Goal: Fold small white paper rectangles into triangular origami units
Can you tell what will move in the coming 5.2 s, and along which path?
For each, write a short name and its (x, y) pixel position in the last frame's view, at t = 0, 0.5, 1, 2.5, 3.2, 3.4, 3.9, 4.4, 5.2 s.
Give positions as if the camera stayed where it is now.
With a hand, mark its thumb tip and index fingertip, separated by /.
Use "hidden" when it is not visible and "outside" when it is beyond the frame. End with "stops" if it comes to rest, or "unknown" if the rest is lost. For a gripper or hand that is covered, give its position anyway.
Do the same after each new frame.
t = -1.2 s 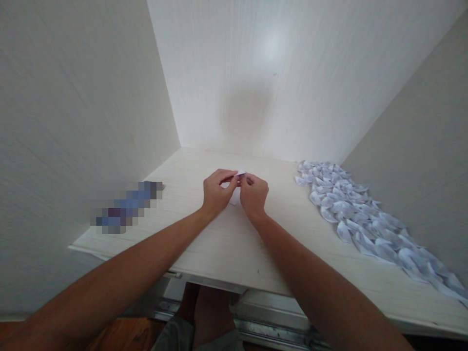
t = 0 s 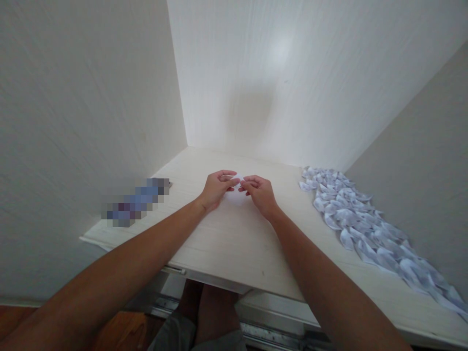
left hand: (243, 180)/(237, 175) (243, 183)/(234, 177) (243, 182)/(236, 179) (240, 188)/(238, 182) stops

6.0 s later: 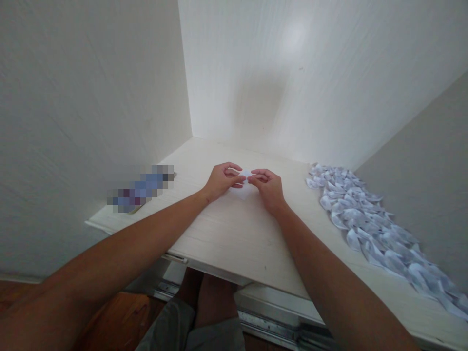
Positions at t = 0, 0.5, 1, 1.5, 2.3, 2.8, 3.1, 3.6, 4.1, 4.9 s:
left hand: (249, 178)/(241, 170) (248, 178)/(236, 173) (250, 178)/(245, 173) (250, 180)/(244, 173) (248, 180)/(244, 173) (250, 180)/(245, 176) (249, 179)/(245, 174) (249, 180)/(243, 177) stops
right hand: (247, 177)/(251, 173) (245, 178)/(249, 172) (245, 176)/(247, 175) (246, 176)/(244, 171) (246, 177)/(242, 173) (247, 176)/(245, 177) (247, 175)/(243, 177) (247, 177)/(243, 179) (247, 176)/(244, 181) (247, 180)/(248, 188)

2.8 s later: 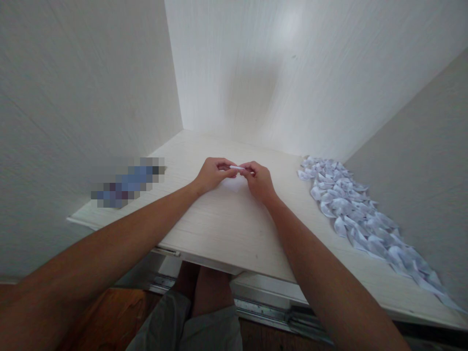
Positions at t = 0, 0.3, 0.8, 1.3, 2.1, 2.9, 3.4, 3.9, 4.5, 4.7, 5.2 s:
left hand: (241, 172)/(237, 168) (241, 170)/(237, 166) (241, 172)/(235, 169) (240, 170)/(236, 169) (241, 172)/(235, 173) (237, 170)/(237, 170) (237, 164)/(236, 164) (237, 163)/(238, 163) (235, 164)/(238, 161) (235, 166)/(237, 162) (234, 171)/(235, 164)
right hand: (239, 168)/(237, 169) (239, 167)/(235, 169) (239, 169)/(236, 172) (239, 169)/(237, 173) (239, 172)/(240, 180) (239, 170)/(240, 173) (237, 169)/(239, 167) (239, 166)/(241, 165) (240, 165)/(243, 164) (239, 167)/(244, 163) (237, 172)/(240, 167)

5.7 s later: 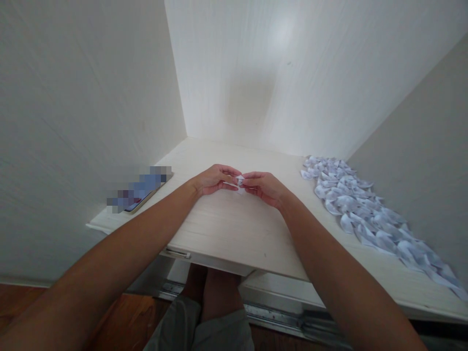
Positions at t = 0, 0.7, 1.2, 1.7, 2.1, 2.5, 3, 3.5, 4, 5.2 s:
left hand: (239, 182)/(239, 175) (238, 184)/(238, 177) (238, 181)/(238, 175) (239, 182)/(238, 177) (242, 180)/(238, 175) (243, 179)/(239, 175) (247, 176)/(241, 175) (241, 173)/(240, 173) stops
right hand: (239, 182)/(242, 177) (236, 184)/(239, 182) (237, 180)/(240, 180) (237, 181)/(239, 185) (240, 178)/(242, 180) (239, 177)/(243, 176) (244, 174)/(243, 175) (245, 170)/(242, 173) (244, 170)/(241, 170) (245, 174)/(244, 174)

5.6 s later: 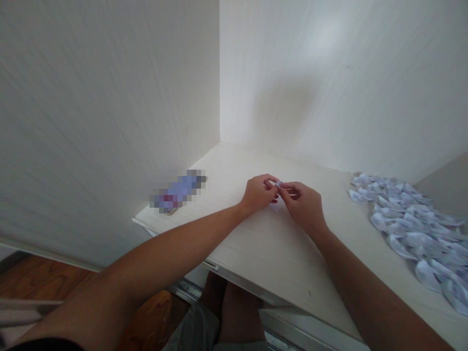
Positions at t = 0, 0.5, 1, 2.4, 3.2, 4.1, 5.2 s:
small folded white paper: (279, 185) (281, 186) (281, 194) (279, 192) (274, 196) (276, 194) (278, 195)
left hand: (280, 185)/(280, 184) (283, 186)/(286, 185) (281, 200)/(280, 191) (276, 195)/(271, 193) (274, 200)/(269, 197) (274, 197)/(273, 195) (276, 196)/(273, 196)
right hand: (280, 186)/(279, 187) (284, 184)/(281, 188) (282, 189)/(282, 196) (280, 193)/(281, 194) (279, 198)/(279, 200) (281, 195)/(281, 199) (283, 195)/(280, 199)

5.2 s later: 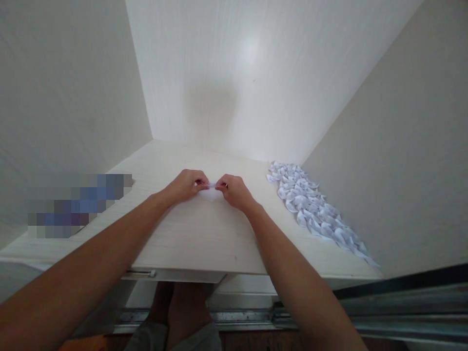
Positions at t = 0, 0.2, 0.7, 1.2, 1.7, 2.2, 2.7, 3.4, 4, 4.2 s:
small folded white paper: (212, 185) (241, 182) hidden hidden hidden hidden hidden hidden hidden hidden
white paper rectangle: (211, 193) (211, 193) (207, 190) (210, 180) (219, 178) (222, 190) (221, 184) (212, 175) (210, 178) (213, 176)
left hand: (210, 186)/(208, 187) (208, 179)/(210, 172) (210, 191)/(209, 178) (206, 182)/(206, 173) (213, 197)/(220, 180) (207, 194)/(217, 192) (216, 187)/(213, 188) (204, 168)/(203, 175) (207, 172)/(205, 172) (206, 172)/(208, 177)
right hand: (217, 185)/(215, 189) (245, 184)/(243, 186) (255, 183)/(259, 181) (213, 178)/(216, 177) (220, 170)/(224, 171) (222, 177)/(223, 177) (215, 183)/(216, 178) (211, 183)/(211, 188) (212, 189)/(209, 187) (212, 181)/(212, 182)

